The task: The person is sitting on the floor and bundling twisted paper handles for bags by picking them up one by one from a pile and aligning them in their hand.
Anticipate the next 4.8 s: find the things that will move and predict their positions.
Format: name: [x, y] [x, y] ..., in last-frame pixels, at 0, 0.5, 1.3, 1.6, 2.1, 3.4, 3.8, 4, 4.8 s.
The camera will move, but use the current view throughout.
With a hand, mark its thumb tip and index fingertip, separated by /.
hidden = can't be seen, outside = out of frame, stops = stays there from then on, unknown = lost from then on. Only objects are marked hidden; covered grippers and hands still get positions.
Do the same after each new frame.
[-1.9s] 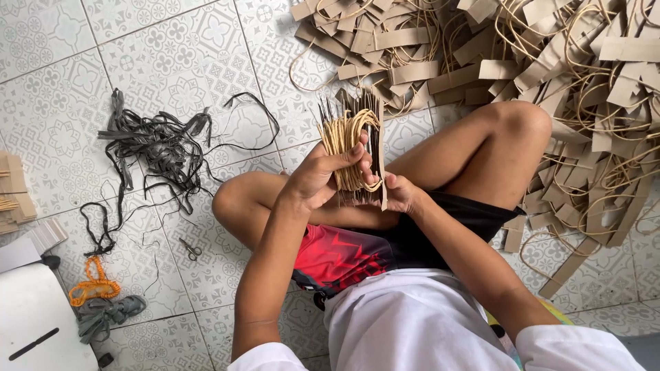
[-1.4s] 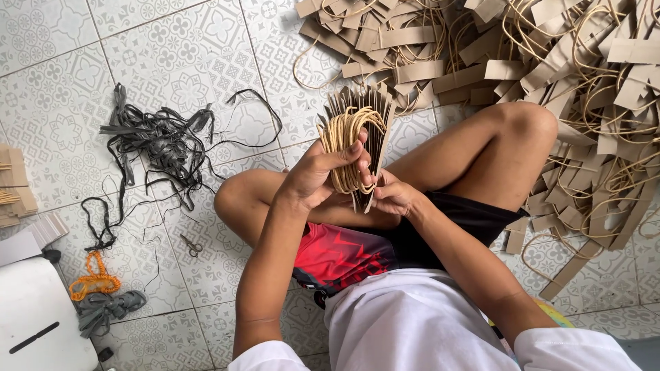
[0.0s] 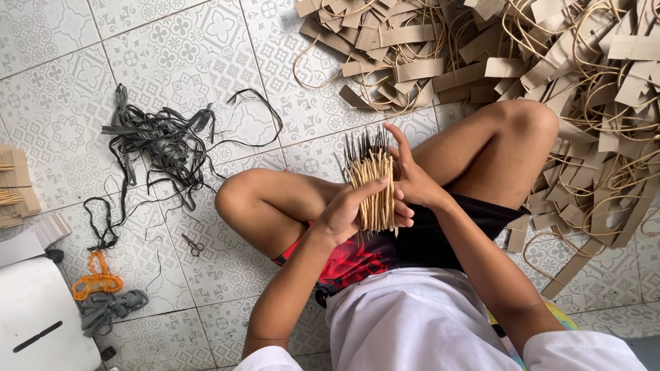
bundle of twisted paper handles: [371, 183] [318, 127] [304, 119] [324, 114] [314, 104] [284, 112] [288, 111] [305, 110] [335, 134]
paper handle with brown strip: hidden hidden [416, 71] [407, 68] [394, 60] [376, 90] [367, 113] [358, 98] [368, 82]
left hand: [383, 176]/[396, 196] [320, 121]/[332, 127] [314, 104]/[320, 107] [359, 122]/[350, 119] [357, 129]/[333, 118] [321, 121]/[299, 123] [331, 128]/[312, 132] [349, 141]/[332, 143] [339, 132]/[335, 137]
right hand: [374, 189]/[386, 123] [393, 92]/[390, 80] [417, 90]/[410, 100] [403, 103]/[395, 110] [433, 65]/[420, 72] [412, 95]/[403, 96] [402, 99]/[389, 101] [391, 87]/[376, 90] [367, 124]/[363, 102]

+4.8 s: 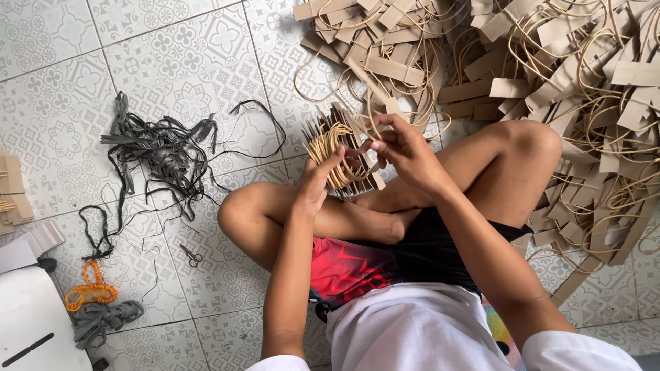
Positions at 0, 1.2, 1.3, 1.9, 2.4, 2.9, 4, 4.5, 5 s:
bundle of twisted paper handles: [338, 153] [337, 142] [335, 139] [348, 149] [335, 150] [334, 145] [313, 138] [331, 151] [357, 161]
paper handle with brown strip: [373, 105] [364, 146] [363, 145] [384, 138] [382, 144] [383, 140] [382, 148] [381, 165] [387, 163]
left hand: [342, 151]/[338, 155] [370, 158]/[364, 151] [367, 156]/[361, 147] [377, 174]/[376, 161] [362, 167]/[358, 155] [356, 167]/[354, 153] [332, 160]/[330, 146] [351, 173]/[355, 158] [366, 161]/[378, 165]
right hand: [372, 146]/[368, 124] [371, 166]/[364, 139] [360, 172]/[358, 141] [373, 144]/[386, 116] [376, 150]/[388, 113] [383, 147]/[385, 111] [381, 186]/[379, 176] [384, 169]/[382, 131] [369, 146]/[397, 93]

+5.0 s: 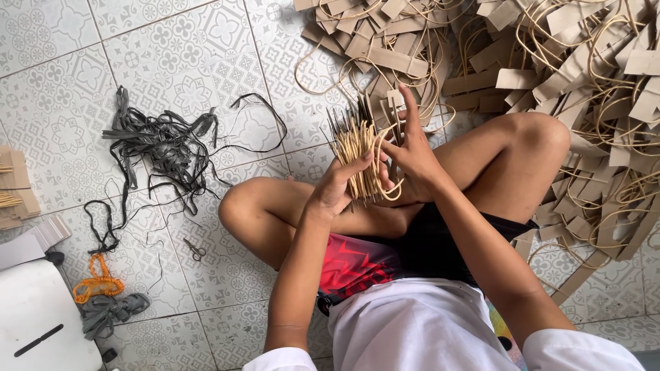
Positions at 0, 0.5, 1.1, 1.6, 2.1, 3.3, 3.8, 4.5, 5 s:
bundle of twisted paper handles: [361, 153] [383, 174] [387, 192] [403, 220] [409, 226] [400, 201] [367, 154] [347, 130] [352, 132]
paper handle with brown strip: hidden [364, 116] [364, 116] [364, 116] [364, 116] [364, 116] [382, 107] [405, 95] [407, 101]
left hand: [370, 153]/[382, 157] [393, 157]/[416, 191] [419, 213]/[427, 231] [410, 214]/[447, 273] [435, 249]/[456, 281] [370, 212]/[369, 229] [331, 144]/[334, 138] [313, 124]/[318, 122] [318, 127]/[323, 127]
right hand: [373, 137]/[403, 82] [375, 155]/[381, 105] [376, 178]/[386, 138] [392, 204]/[387, 154] [392, 206]/[391, 160] [398, 197]/[397, 179] [365, 158]/[386, 125] [395, 107]/[411, 81] [438, 77]/[435, 64]

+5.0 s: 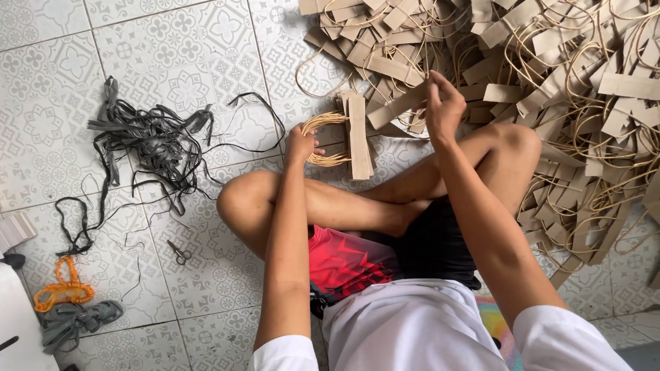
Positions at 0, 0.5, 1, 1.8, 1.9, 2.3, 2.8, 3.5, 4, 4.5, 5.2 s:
paper handle with brown strip: [400, 106] [413, 101] [365, 138] [410, 162] [409, 166] [387, 189] [391, 199] [390, 195] [388, 198] [382, 211] [358, 145]
paper handle with brown strip: hidden [392, 126] [392, 126] [392, 126] [392, 126] [392, 126] [392, 126] [392, 126] [392, 126] [392, 126] [424, 140]
left hand: [310, 130]/[315, 130] [321, 128]/[298, 121] [312, 138]/[327, 134] [383, 200]/[378, 186] [387, 202]/[373, 187] [379, 217]/[374, 211] [381, 226]/[378, 216] [374, 225]/[376, 213] [373, 229]/[369, 209] [343, 166]/[358, 175] [299, 131]/[313, 131]
right hand: [431, 84]/[428, 73] [411, 118]/[409, 111] [372, 166]/[383, 141] [383, 188]/[393, 177] [382, 189]/[392, 179] [395, 201]/[401, 202] [407, 214]/[409, 224] [436, 209]/[429, 196] [440, 206]/[436, 195] [424, 189]/[418, 179] [441, 110]/[450, 87]

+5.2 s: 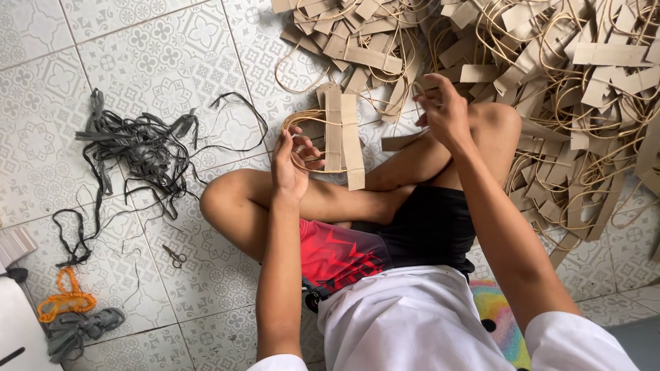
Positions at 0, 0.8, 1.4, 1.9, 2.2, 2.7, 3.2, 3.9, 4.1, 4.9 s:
paper handle with brown strip: [342, 142] [372, 176] [372, 169] [376, 171] [388, 154] [372, 166] [360, 158] [355, 152] [352, 136] [339, 103]
paper handle with brown strip: [407, 132] [389, 179] [382, 164] [384, 168] [392, 149] [376, 163] [363, 155] [358, 150] [356, 135] [345, 100]
left hand: [282, 132]/[296, 131] [317, 138]/[336, 143] [313, 146]/[330, 154] [318, 148]/[335, 158] [335, 157]/[340, 154] [380, 187]/[370, 137] [361, 149]/[354, 140] [343, 147]/[338, 149] [347, 146]/[337, 139] [299, 114]/[311, 116]
right hand: [420, 100]/[427, 77] [348, 146]/[347, 120] [390, 179]/[406, 136] [388, 159]/[393, 151] [391, 145]/[401, 124] [371, 160]/[373, 143] [381, 156]/[377, 146] [382, 155]/[381, 146] [384, 150]/[385, 140] [387, 100]/[388, 74]

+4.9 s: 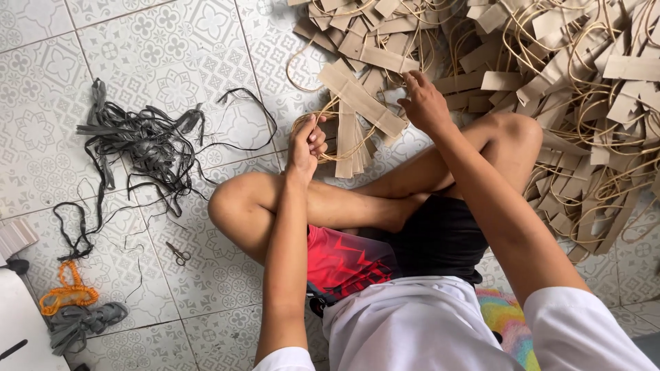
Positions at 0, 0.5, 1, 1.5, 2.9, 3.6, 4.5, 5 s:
paper handle with brown strip: [353, 105] [351, 105] [357, 106] [370, 104] [365, 141] [362, 147] [394, 164] [406, 163]
paper handle with brown strip: [359, 102] [357, 102] [363, 103] [376, 101] [375, 137] [379, 143] [398, 162] [410, 161]
paper handle with brown strip: [412, 82] [407, 67] [419, 43] [384, 119] [389, 136] [399, 160] [412, 174] [424, 171]
left hand: [311, 115]/[323, 118] [310, 117]/[322, 119] [317, 117]/[328, 120] [325, 119]/[340, 124] [369, 142]/[383, 147] [391, 148]/[398, 155] [418, 166]/[423, 187] [427, 176]/[424, 174]
right hand: [402, 103]/[405, 75] [399, 73]/[403, 79] [445, 41]/[443, 39] [342, 150]/[334, 134] [373, 141]/[398, 82] [376, 155]/[417, 98] [369, 154]/[391, 99] [386, 135]/[411, 102]

